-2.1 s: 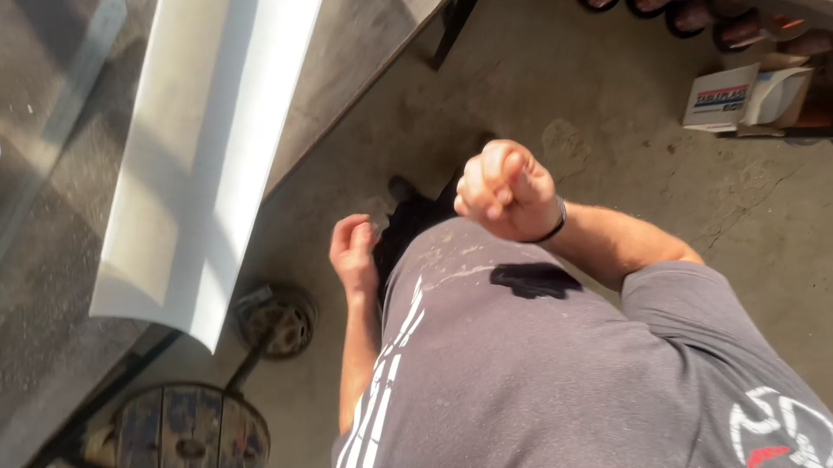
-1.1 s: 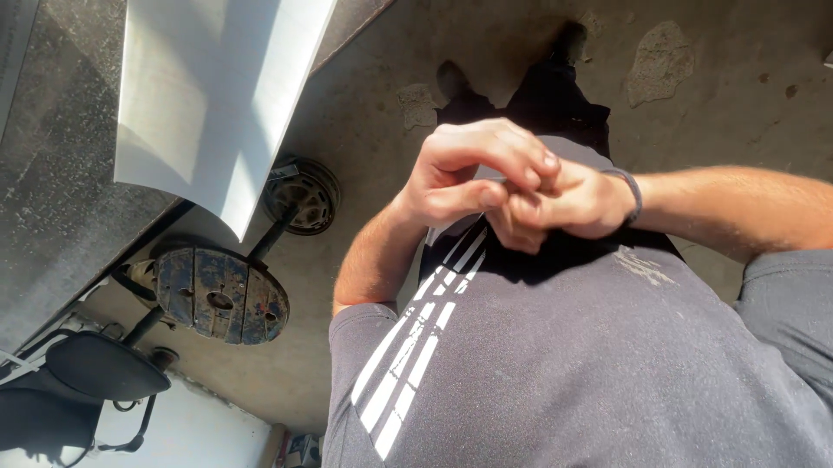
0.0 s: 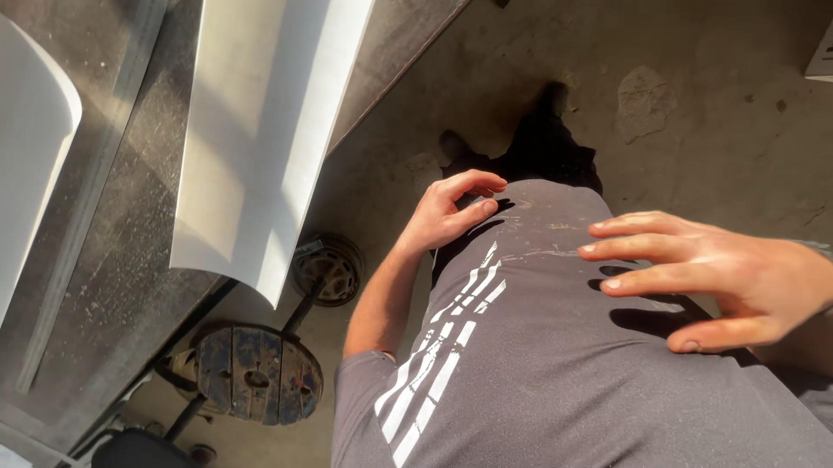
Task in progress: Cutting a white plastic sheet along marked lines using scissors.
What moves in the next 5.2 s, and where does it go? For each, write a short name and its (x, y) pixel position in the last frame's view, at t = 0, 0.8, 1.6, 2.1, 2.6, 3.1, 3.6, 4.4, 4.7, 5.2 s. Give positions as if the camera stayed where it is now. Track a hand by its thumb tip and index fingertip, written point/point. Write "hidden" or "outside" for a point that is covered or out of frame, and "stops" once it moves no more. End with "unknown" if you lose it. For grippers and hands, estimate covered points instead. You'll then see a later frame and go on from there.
large curved white plastic sheet: (260, 124) (260, 124) (444, 127) (424, 183) (421, 190) (421, 190) (436, 138) (440, 141) stops
brass-handled scissors: hidden outside outside (649, 186) (650, 183) (626, 124) (638, 98) (615, 86) stops
left hand: (493, 208)/(500, 188) (468, 89)/(498, 61) (527, 56)/(521, 29) (513, 138)/(532, 126) (633, 157)/(643, 152) (600, 82)/(624, 70) (570, 73)/(586, 82) (588, 69)/(593, 74) (588, 69)/(595, 72) (593, 71)/(601, 73)
right hand: (676, 345)/(608, 294) outside outside (698, 198)/(678, 210) (723, 180)/(684, 188) (664, 169)/(667, 162) (656, 148)/(658, 135) (625, 137)/(625, 126) (625, 137)/(627, 126) (626, 144)/(631, 133)

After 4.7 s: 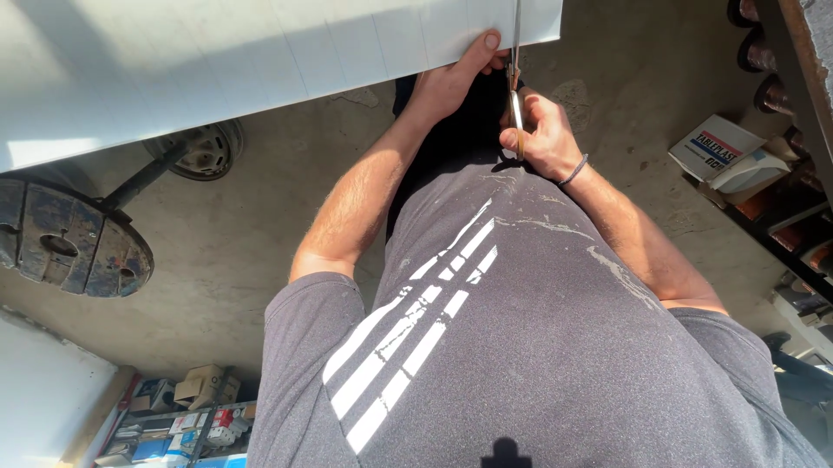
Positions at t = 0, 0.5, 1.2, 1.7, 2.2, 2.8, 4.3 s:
large curved white plastic sheet: (247, 52) (258, 51) (259, 43) (249, 41) (252, 39) (267, 30) outside
brass-handled scissors: (515, 75) (517, 83) (515, 82) (510, 84) (513, 81) (521, 81) (560, 62)
left hand: (492, 39)/(501, 48) (497, 46)/(507, 53) (495, 38)/(504, 50) (489, 40)/(499, 54) (494, 46)/(501, 65) (506, 59)/(513, 76) (494, 90)/(499, 117)
right hand: (502, 138)/(512, 125) (501, 145)/(512, 135) (499, 143)/(510, 133) (495, 144)/(512, 137) (497, 138)/(512, 133) (499, 131)/(511, 123) (550, 92)/(536, 99)

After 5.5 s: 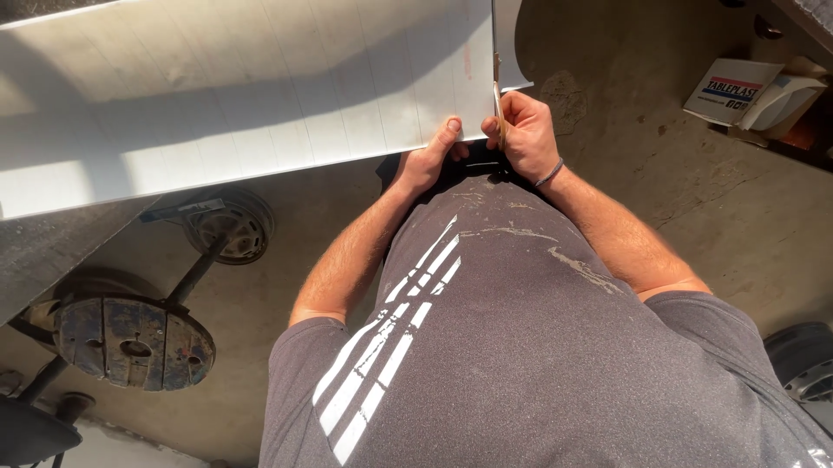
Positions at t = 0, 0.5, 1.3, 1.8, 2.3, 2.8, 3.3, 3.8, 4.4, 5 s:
large curved white plastic sheet: (254, 91) (240, 89) (196, 90) (231, 108) (192, 136) (211, 164) (195, 166) (200, 160) (259, 138) (310, 120)
brass-handled scissors: (497, 81) (503, 73) (501, 55) (477, 55) (451, 20) (454, 26) (456, 24) (452, 14) outside outside
left hand: (458, 124)/(466, 150) (460, 133)/(470, 165) outside outside outside outside outside outside unknown
right hand: (480, 118)/(494, 127) (490, 122)/(488, 117) (486, 119)/(478, 93) (500, 133)/(489, 104) (453, 86)/(457, 71) (458, 106)/(442, 69) (454, 111)/(446, 65) (452, 107)/(450, 67) (597, 55)/(498, 37) (714, 14)/(604, 53)

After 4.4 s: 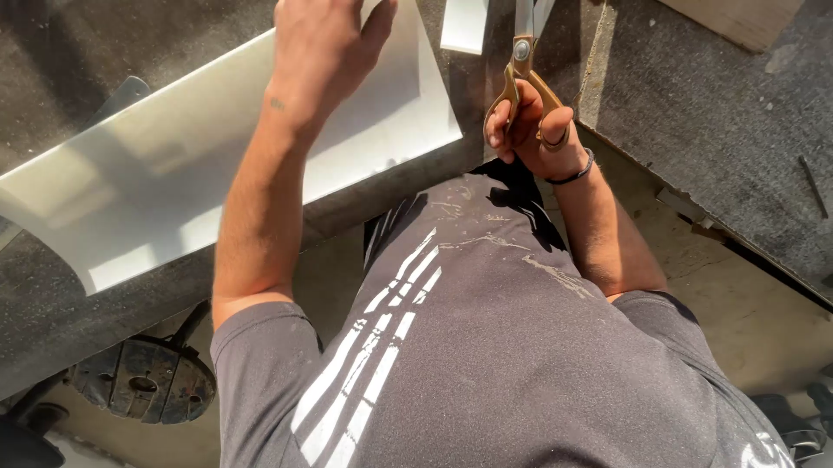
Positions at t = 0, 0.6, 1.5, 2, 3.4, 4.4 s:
large curved white plastic sheet: (288, 162) (333, 151) (317, 146) (318, 144) (306, 150) (309, 150)
brass-handled scissors: (523, 55) (595, 46) (514, 199) (505, 177) (507, 174) (512, 177)
right hand: (575, 115)/(496, 98) (662, 93)/(580, 117) (513, 247)/(518, 237) (503, 221)/(508, 215) (498, 219)/(504, 212) (501, 213)/(506, 206)

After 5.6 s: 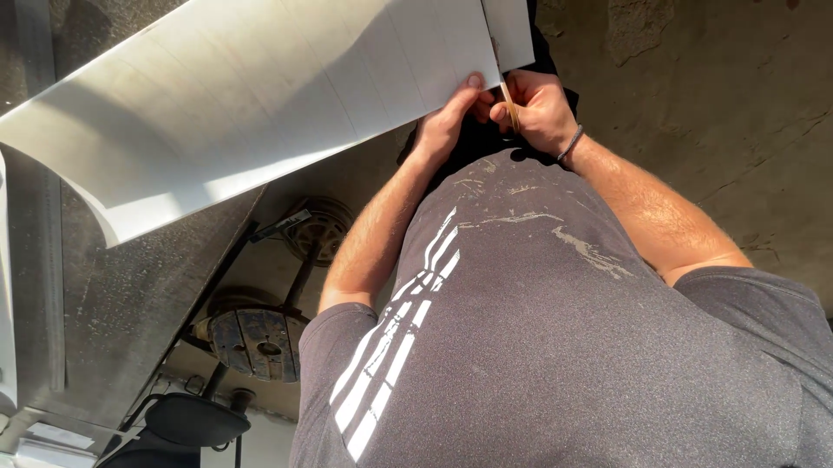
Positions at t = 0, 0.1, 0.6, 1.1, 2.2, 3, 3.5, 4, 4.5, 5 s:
large curved white plastic sheet: (267, 91) (267, 86) (264, 85) (279, 90) hidden (224, 179) (224, 171) (227, 123) (266, 93) (282, 137)
brass-handled scissors: (501, 72) (501, 65) (503, 64) (510, 50) (482, 31) outside outside outside (528, 31) (500, 17)
left hand: (473, 84)/(489, 102) (474, 90)/(489, 108) (477, 95)/(492, 111) (488, 112)/(498, 129) unknown
right hand: (489, 113)/(501, 109) (493, 108)/(500, 104) (493, 108)/(505, 109) (499, 98)/(510, 100) (477, 101)/(490, 85) (421, 49)/(418, 14) outside unknown

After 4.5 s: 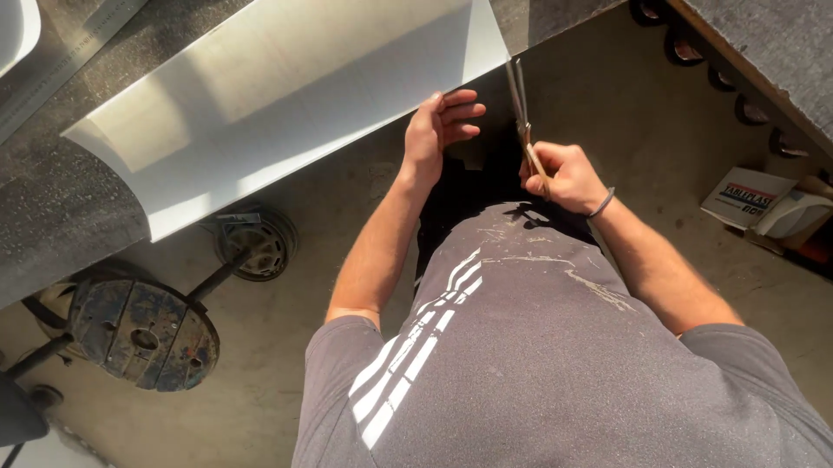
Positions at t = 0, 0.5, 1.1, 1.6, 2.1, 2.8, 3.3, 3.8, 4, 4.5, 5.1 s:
large curved white plastic sheet: (293, 91) (292, 132) (285, 78) (291, 69) (290, 72) (292, 73) (297, 75) (291, 78) (288, 77) (292, 70) (297, 63)
brass-handled scissors: (525, 130) (506, 113) (492, 118) (498, 113) stops
left hand: (434, 95)/(471, 96) (423, 77)/(453, 75) (467, 91)/(473, 97) (485, 88)/(489, 100) (489, 89)/(490, 101) (492, 93)/(493, 104) (496, 94)/(493, 107) (497, 93)/(496, 104) (496, 93)/(497, 105) (496, 91)/(498, 106) (467, 80)/(478, 100)
right hand: (524, 182)/(530, 176) (515, 153)/(524, 153) (487, 161)/(496, 157) (492, 156)/(496, 160) (488, 157)/(495, 156) (489, 162)/(500, 159) (486, 167)/(502, 165) (489, 166)/(501, 164) stops

